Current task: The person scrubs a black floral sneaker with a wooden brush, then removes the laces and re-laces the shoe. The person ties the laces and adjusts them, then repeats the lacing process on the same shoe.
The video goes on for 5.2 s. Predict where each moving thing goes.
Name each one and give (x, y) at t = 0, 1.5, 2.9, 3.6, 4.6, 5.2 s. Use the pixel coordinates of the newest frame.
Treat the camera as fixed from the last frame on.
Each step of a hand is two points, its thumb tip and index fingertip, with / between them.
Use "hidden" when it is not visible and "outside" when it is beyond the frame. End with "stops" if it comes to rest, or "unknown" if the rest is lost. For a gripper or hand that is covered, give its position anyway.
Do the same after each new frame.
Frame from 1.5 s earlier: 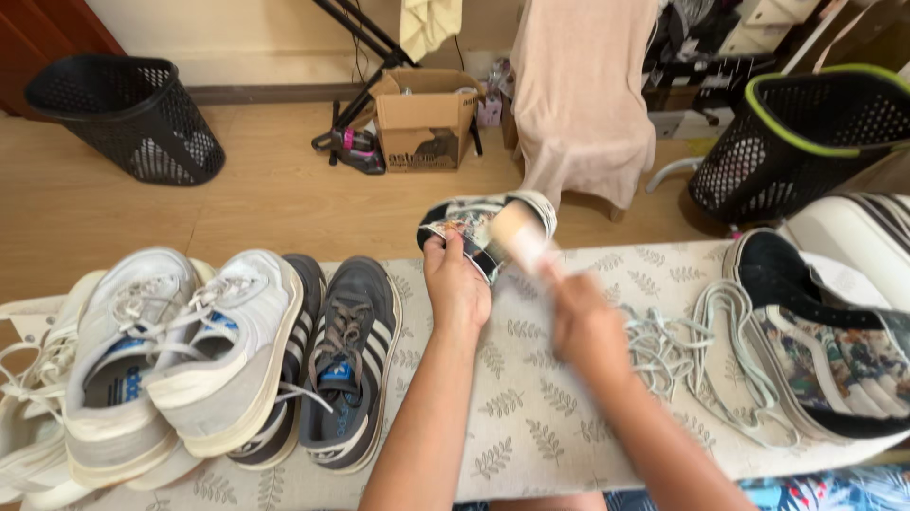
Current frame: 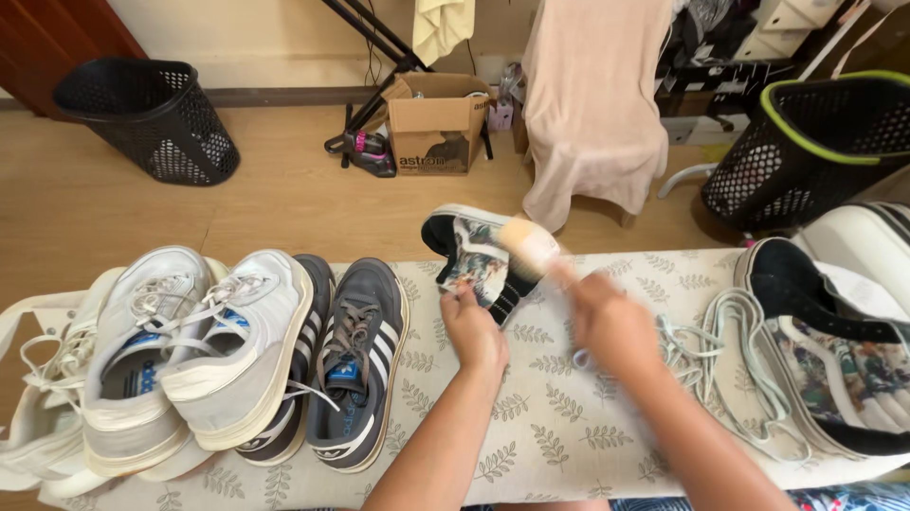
black floral high-top sneaker: (483, 260) (475, 240) (457, 247) (451, 251) (463, 237) (510, 274)
wooden shoe brush: (539, 254) (474, 214) (547, 228) (511, 246) (551, 225) (522, 273)
left hand: (464, 288)/(468, 281) (451, 254)/(454, 239) (447, 268)/(437, 256) (443, 269)/(436, 258) (434, 269)/(451, 252) (451, 311)/(472, 298)
right hand: (588, 301)/(573, 271) (519, 273)/(492, 240) (559, 248)/(564, 252) (523, 276)/(529, 276) (567, 254)/(572, 267) (533, 318)/(544, 274)

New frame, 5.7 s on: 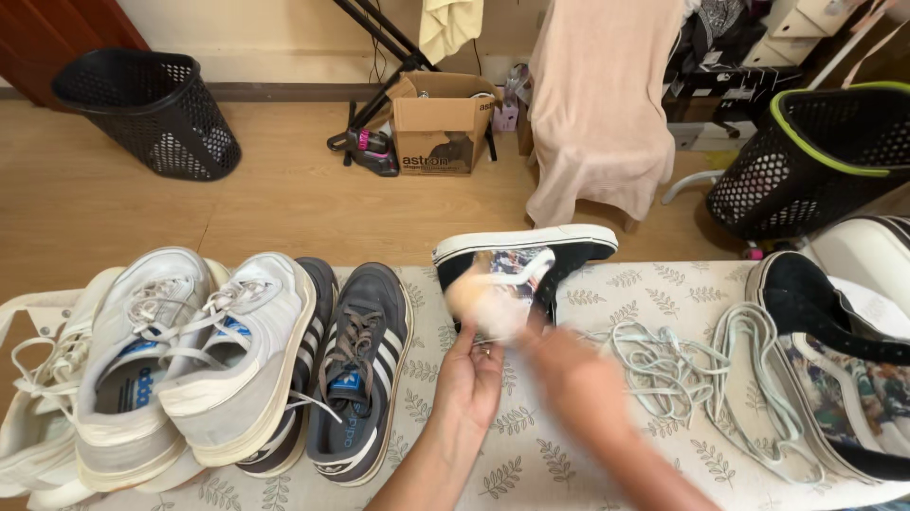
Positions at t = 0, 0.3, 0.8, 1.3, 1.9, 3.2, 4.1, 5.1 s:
black floral high-top sneaker: (520, 273) (514, 282) (516, 277) (528, 255) (518, 251) (521, 284) (545, 267) (569, 294)
wooden shoe brush: (498, 311) (560, 266) (556, 263) (598, 217) (566, 218) (579, 244) (595, 243) (668, 308)
left hand: (468, 320)/(479, 310) (466, 321)/(485, 316) (485, 269)/(429, 231) (493, 283)/(443, 251) (491, 282)/(443, 249) (452, 301)/(422, 285) (465, 292)/(442, 270) (496, 295)/(464, 267)
right hand: (547, 335)/(531, 304) (580, 303)/(575, 266) (583, 312)/(576, 264) (607, 266)/(606, 227) (589, 269)/(588, 260) (617, 283)/(592, 250) (610, 287)/(604, 250) (690, 332)/(714, 296)

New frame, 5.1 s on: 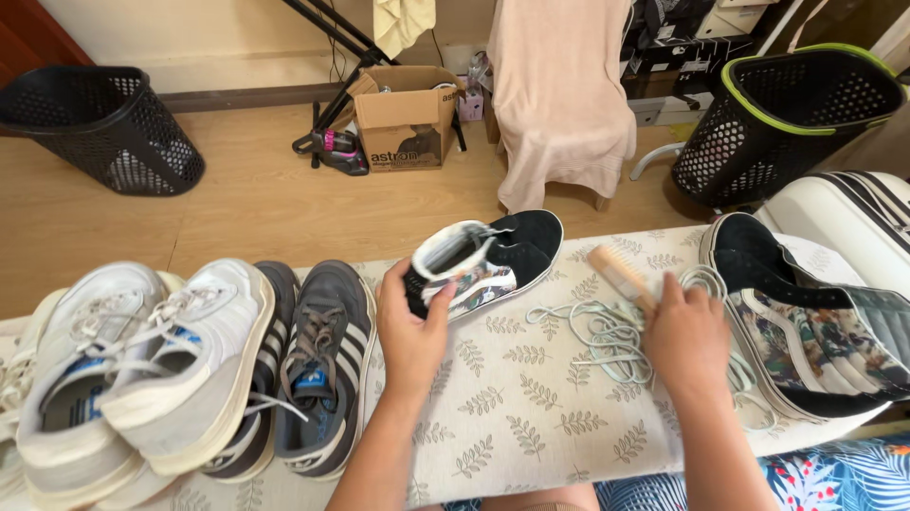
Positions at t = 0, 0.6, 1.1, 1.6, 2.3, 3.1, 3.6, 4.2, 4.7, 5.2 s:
black floral high-top sneaker: (486, 267) (495, 356) (478, 348) (483, 382) stops
wooden shoe brush: (626, 281) (639, 358) stops
pale white shoelace: (609, 338) (609, 338) (609, 338) (626, 362) (588, 403) (577, 427) (461, 394) (602, 419) (587, 395) (588, 390)
left hand: (454, 283)/(420, 258) (493, 271)/(463, 211) (484, 340)/(449, 296) (615, 414)/(604, 393) (506, 322)/(509, 323) (508, 385)/(505, 380) (149, 343)/(167, 337) (574, 378)/(548, 344) (553, 357)/(552, 346) (463, 299)/(472, 303)
right hand: (648, 302)/(668, 265) (491, 362)/(525, 296) (493, 384)/(515, 317) (637, 370)/(647, 370) (585, 411)/(584, 407) (504, 420)/(513, 311) (623, 355)/(619, 349) (658, 322)/(648, 323) (636, 332)/(656, 323) (642, 349)/(635, 332)

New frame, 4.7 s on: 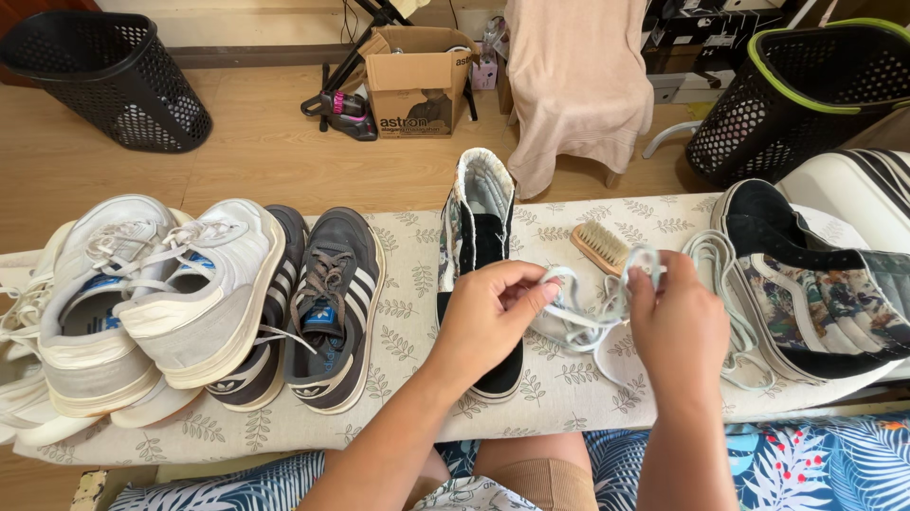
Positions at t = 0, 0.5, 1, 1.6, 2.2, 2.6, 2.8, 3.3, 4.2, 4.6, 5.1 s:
pale white shoelace: (586, 309) (588, 294) (574, 264) (592, 332) (579, 343) (574, 342) (547, 349) (563, 334) (627, 314) stops
left hand: (555, 290)/(554, 282) (472, 225)/(480, 231) (338, 196)/(354, 205) (562, 304)/(566, 272) (527, 294)/(528, 264) (475, 280)/(481, 259) (523, 303)/(527, 281) (507, 318)/(505, 295) (500, 319)/(498, 305) (500, 319)/(499, 307) (489, 309)/(488, 307)
right hand: (636, 279)/(656, 272) (640, 296)/(635, 281) (710, 267)/(706, 256) (652, 309)/(630, 303) (621, 313)/(616, 254) (624, 283)/(613, 264) (555, 320)/(548, 298) (572, 331)/(564, 283) (533, 306)/(533, 301) (518, 307)/(515, 302) (517, 317)/(511, 289)

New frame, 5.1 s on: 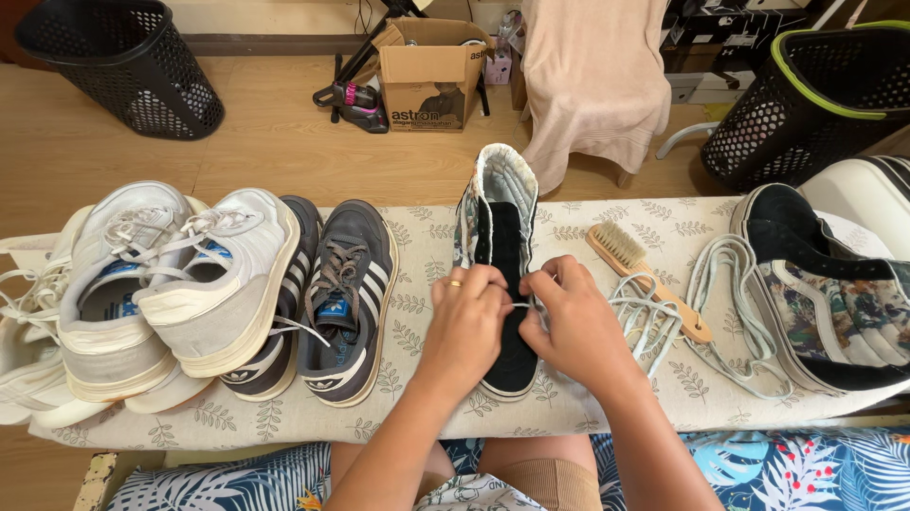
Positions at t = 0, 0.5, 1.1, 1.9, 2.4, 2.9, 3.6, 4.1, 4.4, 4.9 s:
pale white shoelace: (640, 324) (626, 326) (520, 303) (591, 311) (605, 336) (526, 303) (578, 284) (610, 320) (580, 315) (524, 303)
left hand: (502, 308)/(502, 307) (460, 297)/(468, 259) (389, 216)/(393, 196) (550, 295)/(567, 249) (508, 355)/(521, 369) (93, 270)/(127, 291) (440, 289)/(437, 299) (525, 348)/(520, 323) (502, 333)/(505, 324) (468, 318)/(464, 312)
right hand: (531, 318)/(525, 290) (518, 314)/(520, 300) (530, 317)/(533, 283) (618, 340)/(612, 318) (733, 251)/(712, 243) (732, 272)/(712, 247) (747, 282)/(736, 284) (526, 339)/(523, 319) (516, 348)/(517, 342) (511, 328)/(505, 315)

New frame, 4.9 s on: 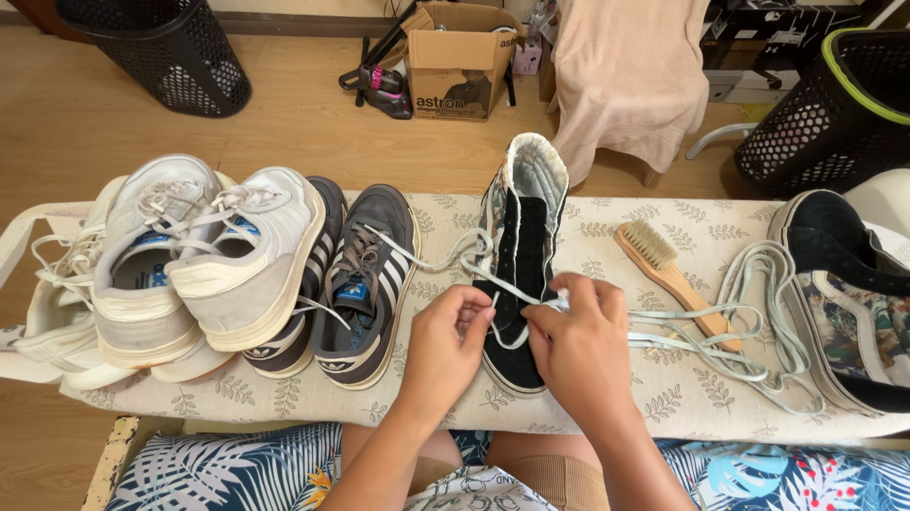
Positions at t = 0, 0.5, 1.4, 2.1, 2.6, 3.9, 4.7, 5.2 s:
black floral high-top sneaker: (520, 263) (520, 264) (524, 268) (523, 265) (522, 242) (519, 265) stops
pale white shoelace: (547, 302) (635, 328) (529, 311) (539, 297) (535, 302) (507, 297) (404, 321) (419, 326)
left hand: (488, 313)/(485, 307) (483, 314)/(487, 307) (509, 326)/(504, 292) (532, 316)/(526, 278) (537, 303)/(545, 275) (503, 285)/(506, 279) (299, 229)/(325, 243) (364, 238)/(375, 232)
right hand: (533, 327)/(527, 313) (513, 324)/(515, 302) (546, 301)/(547, 298) (550, 296)/(553, 284) (522, 306)/(517, 291) (528, 307)/(529, 279) (441, 280)/(440, 271) (424, 244)/(416, 232)

